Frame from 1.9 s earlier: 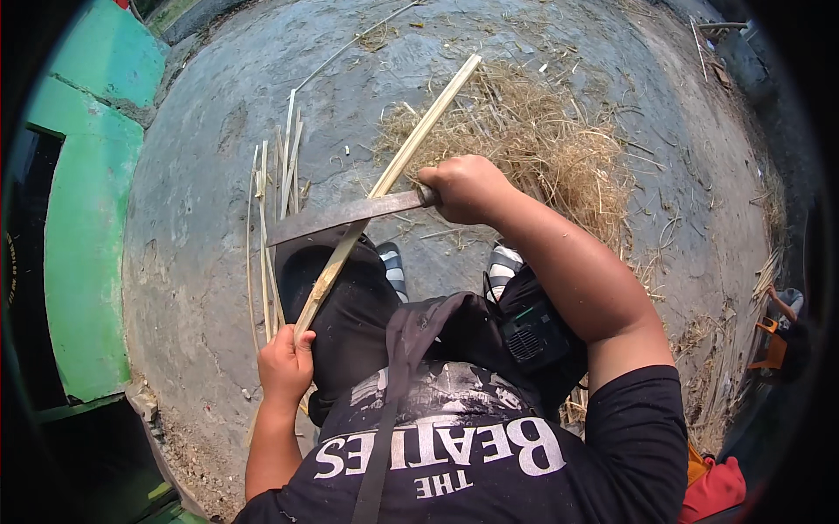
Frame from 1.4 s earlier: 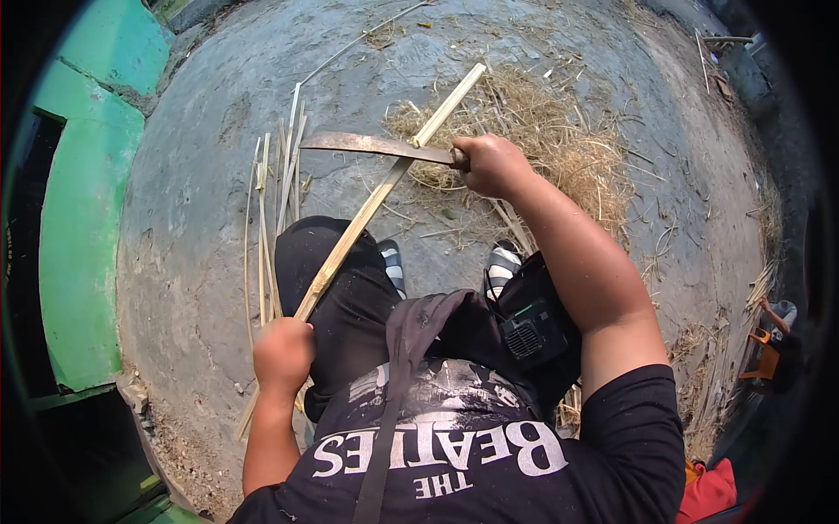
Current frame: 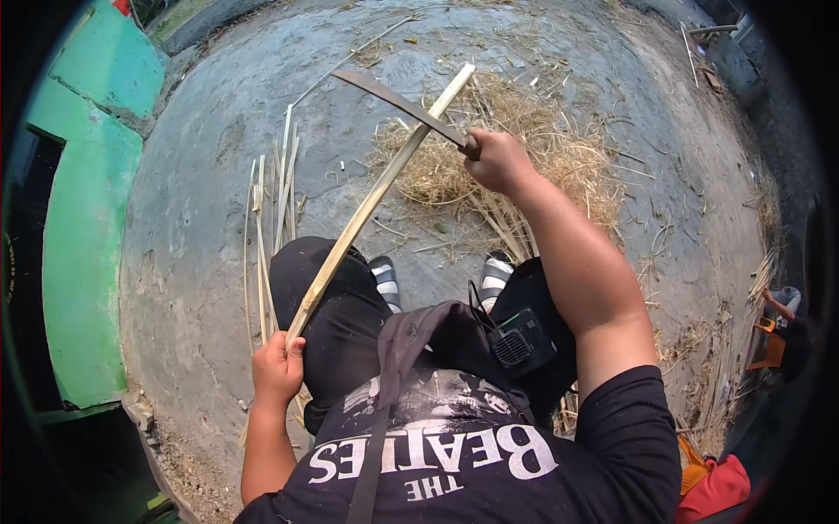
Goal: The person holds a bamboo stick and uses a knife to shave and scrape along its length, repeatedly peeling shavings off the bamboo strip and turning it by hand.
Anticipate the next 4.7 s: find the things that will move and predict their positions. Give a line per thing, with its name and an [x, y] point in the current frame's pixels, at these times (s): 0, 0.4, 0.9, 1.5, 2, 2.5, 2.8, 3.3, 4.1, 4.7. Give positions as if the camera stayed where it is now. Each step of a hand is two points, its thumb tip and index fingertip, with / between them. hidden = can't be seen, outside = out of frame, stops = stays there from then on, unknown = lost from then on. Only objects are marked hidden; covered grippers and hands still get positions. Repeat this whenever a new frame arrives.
long bamboo strip: [358, 220] [363, 224] [351, 231] [344, 226] [342, 240] [345, 244] [344, 248] [344, 261] [343, 246] [335, 237]
machete knife: [409, 107] [486, 67] [474, 61] [381, 131] [352, 180] [343, 202] [371, 165] [350, 208] [361, 177] [355, 170]
left hand: [302, 337]/[292, 346] [303, 337]/[292, 347] [274, 357]/[266, 370] [293, 345]/[292, 350] [293, 345]/[286, 348] [294, 345]/[284, 348] [289, 343]/[281, 347] [284, 341]/[274, 344] [288, 341]/[280, 345] [290, 339]/[283, 350]
right hand: [464, 151]/[470, 150] [496, 135]/[498, 131] [508, 123]/[510, 119] [457, 157]/[463, 153] [432, 198]/[431, 191] [431, 199]/[429, 192] [447, 189]/[444, 183] [437, 210]/[425, 201] [444, 198]/[440, 192] [439, 188]/[433, 181]

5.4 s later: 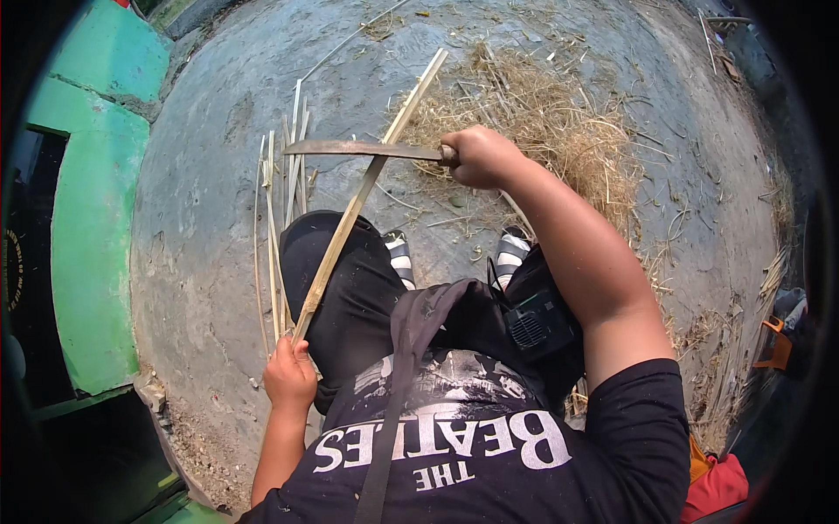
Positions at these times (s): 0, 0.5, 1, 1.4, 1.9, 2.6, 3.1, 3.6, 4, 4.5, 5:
long bamboo strip: [350, 215] [351, 218] [356, 209] [358, 206] [352, 213] [357, 221] [359, 191] [350, 202] [367, 191] [360, 199] [360, 204]
machete knife: [374, 149] [383, 137] [388, 116] [395, 109] [410, 95] [385, 158] [368, 160] [344, 188] [349, 209] [385, 127] [393, 127]
left hand: [303, 344]/[296, 347] [302, 335]/[297, 338] [303, 334]/[295, 344] [302, 332]/[295, 340] [294, 343]/[289, 351] [294, 351]/[289, 353] [308, 299]/[306, 319] [315, 296]/[307, 314] stops
right hand: [458, 169]/[453, 161] [463, 162]/[458, 156] [472, 149]/[466, 141] [479, 144]/[473, 138] [494, 137]/[486, 126] [474, 162]/[470, 152] [464, 174]/[464, 159] [432, 194]/[429, 185] [435, 187]/[434, 179] [464, 156]/[461, 149] [469, 157]/[465, 152]

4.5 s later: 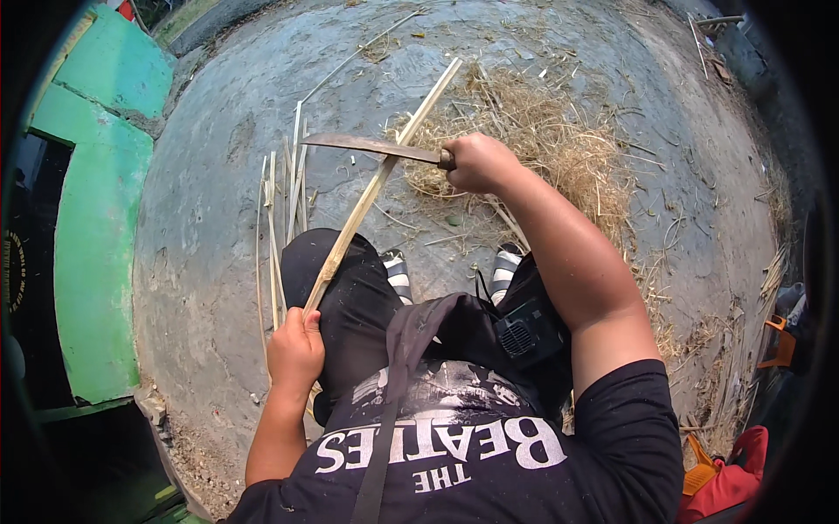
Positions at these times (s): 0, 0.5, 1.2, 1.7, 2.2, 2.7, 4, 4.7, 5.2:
long bamboo strip: [357, 217] [357, 223] [354, 215] [358, 213] [361, 217] [346, 201] [365, 186] [375, 168] [390, 166]
machete knife: [380, 147] [387, 147] [365, 165] [351, 186] [413, 112] [386, 131] [375, 121] [373, 128] [354, 183]
left hand: [314, 310]/[306, 326] [315, 310]/[305, 325] [315, 310]/[305, 325] [312, 314]/[305, 328] [314, 313]/[305, 327] [304, 308]/[301, 326] [323, 298]/[318, 305] [332, 292]/[331, 299] [338, 292]/[335, 296]
right hand: [456, 173]/[454, 166] [462, 174]/[458, 169] [443, 186]/[438, 177] [439, 187]/[435, 181] [473, 162]/[466, 155] [464, 166]/[457, 158] [453, 156]/[454, 153] [456, 152]/[459, 150] [448, 170]/[448, 165]

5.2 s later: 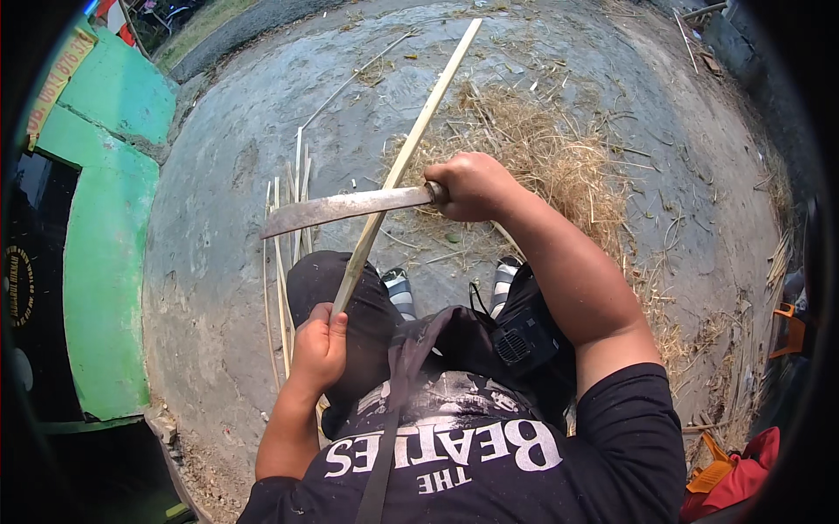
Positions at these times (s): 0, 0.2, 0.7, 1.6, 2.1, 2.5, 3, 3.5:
long bamboo strip: [387, 187] [379, 191] [381, 191] [362, 181] [374, 202] [369, 194] [362, 187] [372, 206]
machete knife: [354, 204] [368, 162] [352, 225] [345, 199] [338, 250] [337, 222] [343, 203] [345, 188]
left hand: [342, 308]/[339, 312] [346, 295]/[342, 301] [343, 305]/[341, 308] [336, 286]/[334, 287] [341, 289]/[338, 291] [340, 284]/[340, 287] [352, 276]/[355, 287] [350, 294]/[352, 299]
right hand: [442, 189]/[442, 184] [445, 181]/[446, 179] [439, 193]/[442, 189] [425, 197]/[427, 194] [415, 220]/[418, 211] [417, 208]/[419, 201] [427, 202]/[428, 194] [429, 196]/[435, 191]

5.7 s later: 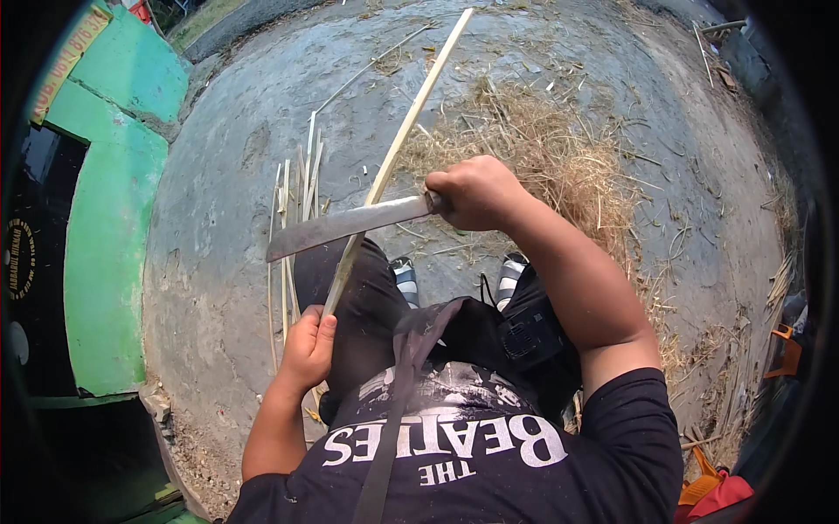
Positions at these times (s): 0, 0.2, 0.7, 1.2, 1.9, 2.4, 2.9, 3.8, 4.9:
long bamboo strip: [375, 194] [374, 222] [366, 245] [372, 235] [368, 252] [374, 248] [374, 245] [373, 252] [375, 244]
machete knife: [355, 220] [381, 180] [348, 243] [404, 128] [370, 233] [390, 172] [391, 158] [391, 164] [443, 98]
left hand: [333, 319]/[333, 325] [335, 319]/[333, 326] [332, 346]/[330, 355] [331, 343]/[330, 350] [329, 349]/[328, 359] [329, 348]/[329, 357] [325, 348]/[327, 358] [323, 353]/[313, 365] [324, 347]/[312, 361]
right hand: [445, 193]/[452, 187] [456, 191]/[456, 186] [426, 228]/[427, 220] [467, 161]/[470, 161] [450, 214]/[445, 207] [462, 192]/[461, 184] [465, 185]/[462, 178] [468, 185]/[466, 178] [492, 151]/[494, 149]

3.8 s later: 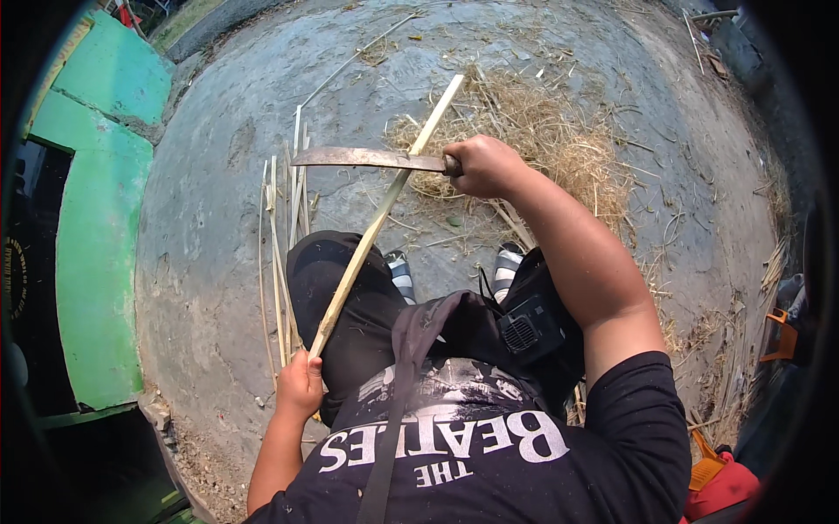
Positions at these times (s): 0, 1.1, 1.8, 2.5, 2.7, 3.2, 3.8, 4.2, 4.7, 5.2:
machete knife: [378, 157] [429, 86] [383, 130] [397, 122] [356, 193] [387, 117] [369, 205] [383, 186] [374, 170] [357, 190]
right hand: [459, 176]/[456, 169] [482, 140]/[484, 138] [461, 164]/[463, 160] [468, 161]/[467, 158] [448, 193]/[443, 183] [459, 154]/[460, 153] [453, 190]/[453, 180] [460, 177]/[464, 164] [450, 182]/[455, 166] [449, 191]/[443, 182]

